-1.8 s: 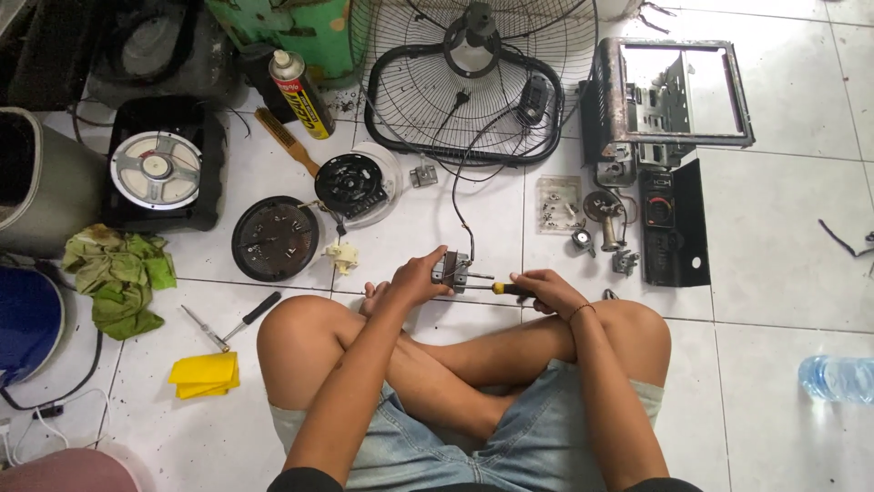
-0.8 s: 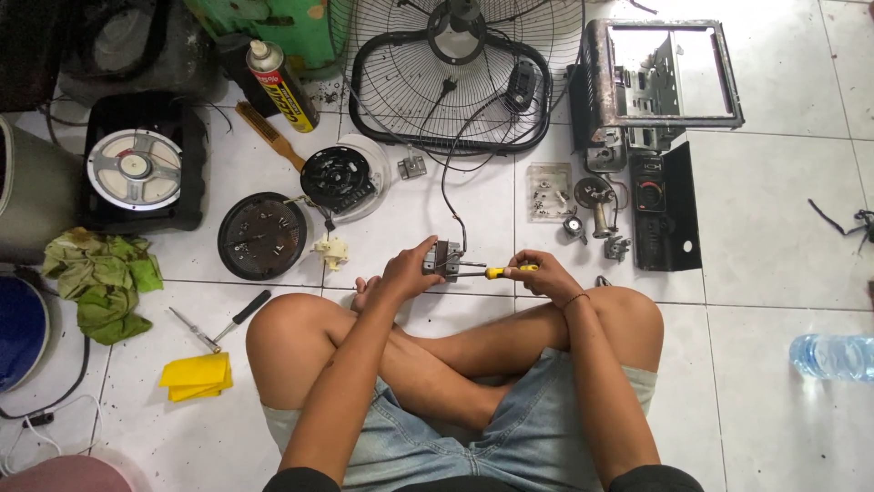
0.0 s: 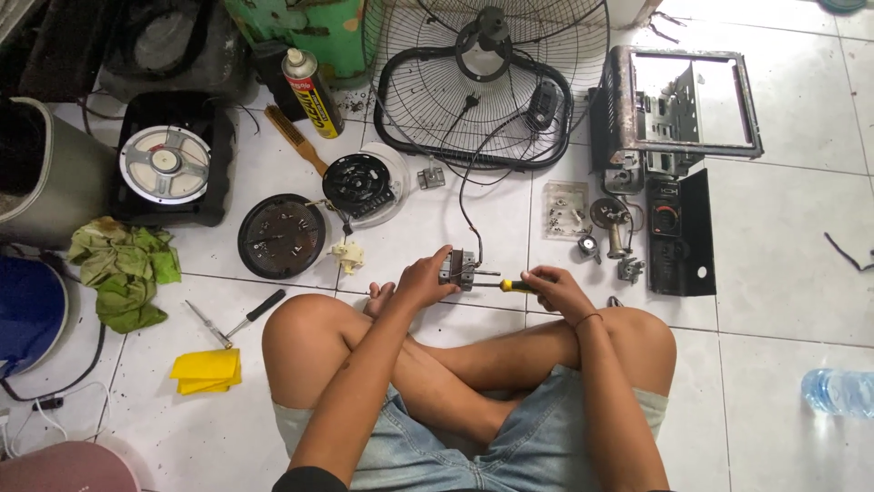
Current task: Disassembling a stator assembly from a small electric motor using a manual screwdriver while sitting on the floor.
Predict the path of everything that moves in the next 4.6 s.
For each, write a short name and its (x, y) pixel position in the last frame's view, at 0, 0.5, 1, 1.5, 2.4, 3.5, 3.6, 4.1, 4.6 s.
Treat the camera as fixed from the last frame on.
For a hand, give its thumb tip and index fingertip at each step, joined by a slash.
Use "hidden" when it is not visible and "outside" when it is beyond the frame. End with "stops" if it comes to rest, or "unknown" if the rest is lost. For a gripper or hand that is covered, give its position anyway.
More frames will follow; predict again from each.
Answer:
right hand: (524, 274)/(526, 282) (526, 277)/(531, 300) (520, 280)/(526, 296) (521, 276)/(526, 282) (521, 279)/(527, 303) (525, 273)/(526, 294) stops

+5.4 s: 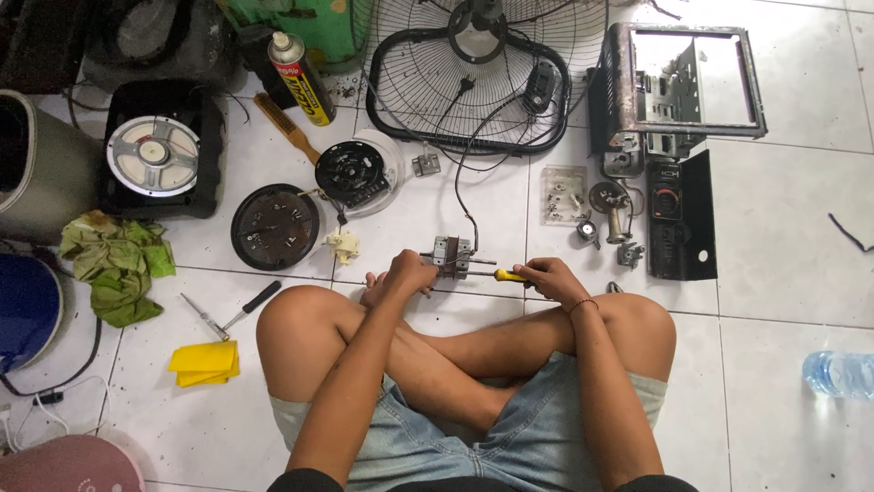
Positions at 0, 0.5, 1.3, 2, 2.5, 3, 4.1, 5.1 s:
yellow and black screwdriver: (505, 276) (511, 284) (519, 292) (526, 295) stops
left hand: (432, 275)/(430, 283) (427, 306)/(419, 292) (433, 320)/(430, 299) (434, 294)/(435, 274) (438, 298)/(440, 270) (439, 299)/(440, 272) (455, 286)/(458, 275) (455, 288)/(462, 281)
right hand: (516, 269)/(522, 280) (524, 282)/(523, 286) (524, 280)/(528, 275) (494, 286)/(493, 278) (457, 299)/(469, 268) (464, 282)/(462, 270) (470, 283)/(468, 277) (468, 281)/(464, 288)

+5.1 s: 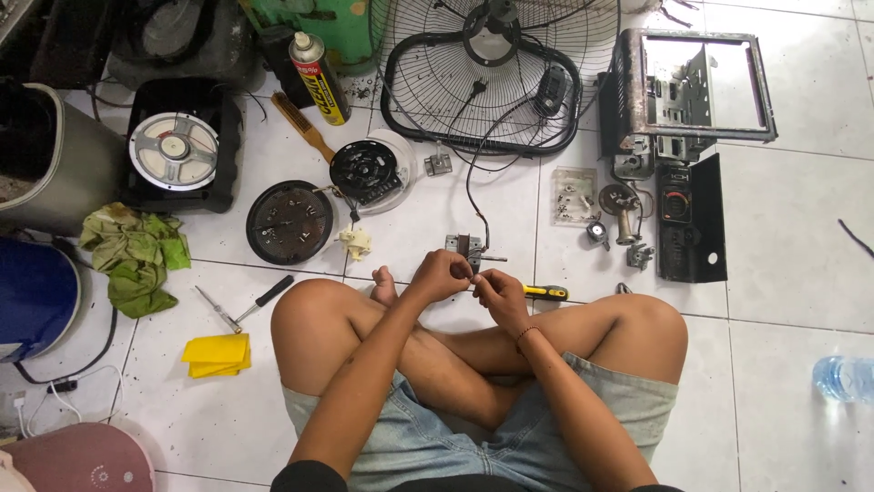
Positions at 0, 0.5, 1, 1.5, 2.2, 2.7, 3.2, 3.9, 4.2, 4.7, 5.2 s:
small metal bolt: (472, 279) (475, 277) (476, 276) (476, 277) (475, 278) (476, 279) (478, 279) (435, 215) (418, 214) (391, 213) (391, 213)
left hand: (464, 284)/(471, 277) (467, 282)/(474, 278) (458, 280)/(471, 277) (457, 284)/(469, 282) (460, 286)/(470, 284) (459, 287)/(470, 286) (461, 283)/(474, 282) (424, 226)/(428, 217) (377, 231)/(381, 224) (379, 220)/(377, 213) (447, 262)/(445, 226)
right hand: (477, 278)/(473, 284) (481, 272)/(476, 285) (482, 272)/(477, 285) (484, 271)/(478, 284) (484, 270)/(479, 283) (485, 270)/(480, 284) (485, 270)/(480, 286) (497, 264)/(481, 279) (494, 266)/(482, 279) (488, 268)/(486, 273) (551, 291)/(548, 284)

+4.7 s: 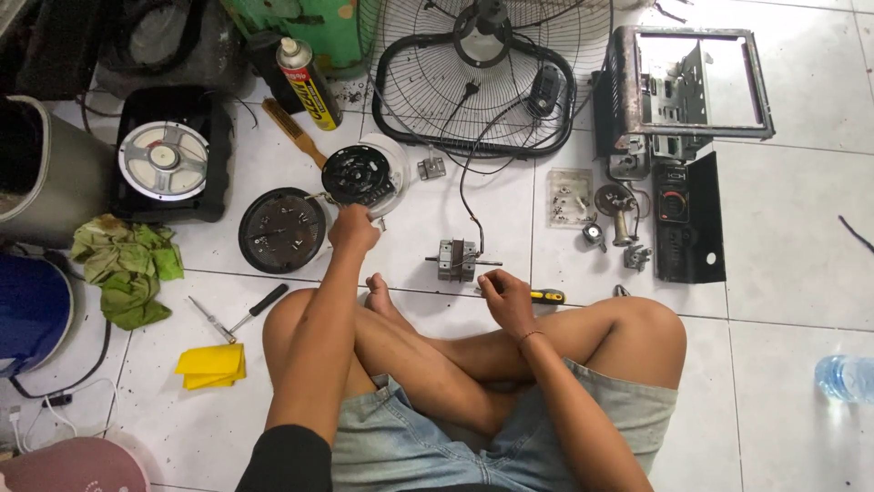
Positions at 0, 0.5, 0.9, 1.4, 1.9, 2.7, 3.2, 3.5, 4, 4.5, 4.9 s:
yellow and black screwdriver: (535, 295) (533, 293) (522, 289) (526, 275) (532, 257) (517, 284) (518, 280) (516, 279) (518, 279) (514, 286) (517, 287)
left hand: (373, 231)/(371, 224) (441, 273)/(439, 236) (451, 284)/(450, 243) (454, 267)/(446, 240) (462, 282)/(455, 233) (447, 279)/(451, 275) (450, 275)/(452, 274) (448, 272)/(450, 273) (451, 272)/(447, 275) (456, 274)/(444, 275) (463, 281)/(448, 278)
right hand: (483, 277)/(481, 282) (548, 298)/(545, 292) (533, 302)/(535, 293) (535, 287)/(540, 288) (543, 262)/(539, 265) (528, 288)/(527, 289) (530, 283)/(529, 286) (528, 283)/(527, 288) (522, 285)/(529, 282) (522, 285)/(526, 296) (522, 286)/(528, 294)

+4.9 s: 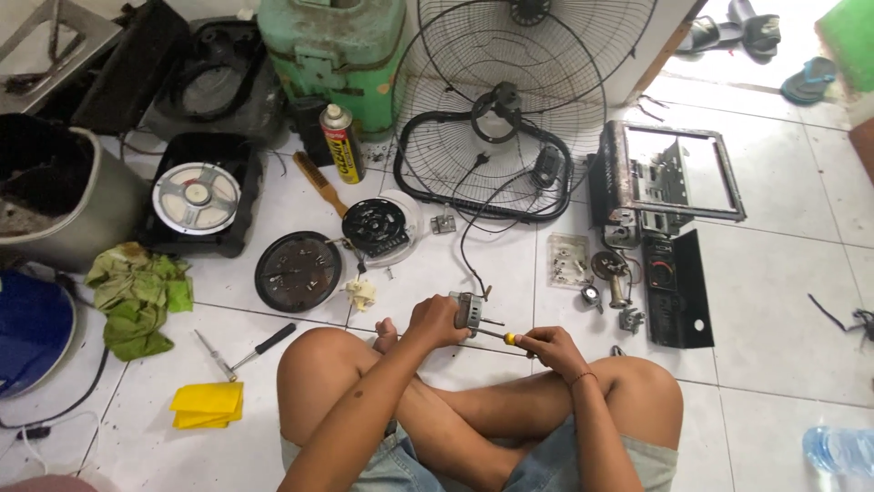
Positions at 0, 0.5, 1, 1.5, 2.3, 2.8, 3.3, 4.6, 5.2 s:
yellow and black screwdriver: (512, 339) (511, 345) (507, 337) (534, 337) (516, 346) stops
right hand: (516, 339)/(521, 348) (512, 348)/(519, 358) (506, 351)/(517, 354) (539, 352)/(545, 336) (517, 353)/(522, 353) (513, 356)/(517, 357) (510, 344)/(515, 361) (506, 347)/(529, 361) (506, 355)/(524, 369)

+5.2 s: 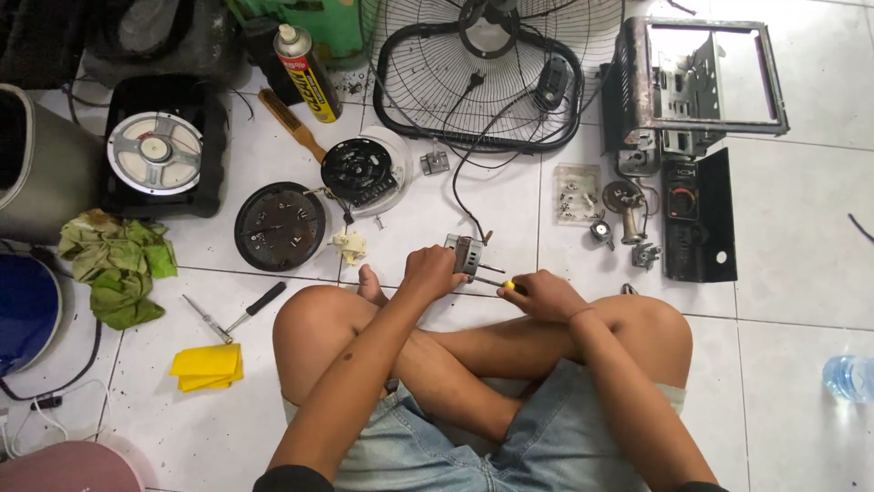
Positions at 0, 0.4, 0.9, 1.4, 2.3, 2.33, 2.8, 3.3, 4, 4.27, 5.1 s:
left hand: (462, 278)/(443, 273) (454, 280)/(439, 269) (448, 275)/(449, 238) stops
right hand: (503, 291)/(523, 303) (511, 291)/(519, 283) (505, 296)/(509, 293) (506, 286)/(511, 277) (504, 289)/(505, 294) (504, 289)/(505, 296) (503, 292)/(503, 275) (504, 296)/(507, 284) (503, 292)/(506, 291) (508, 285)/(512, 285) (503, 294)/(505, 301)

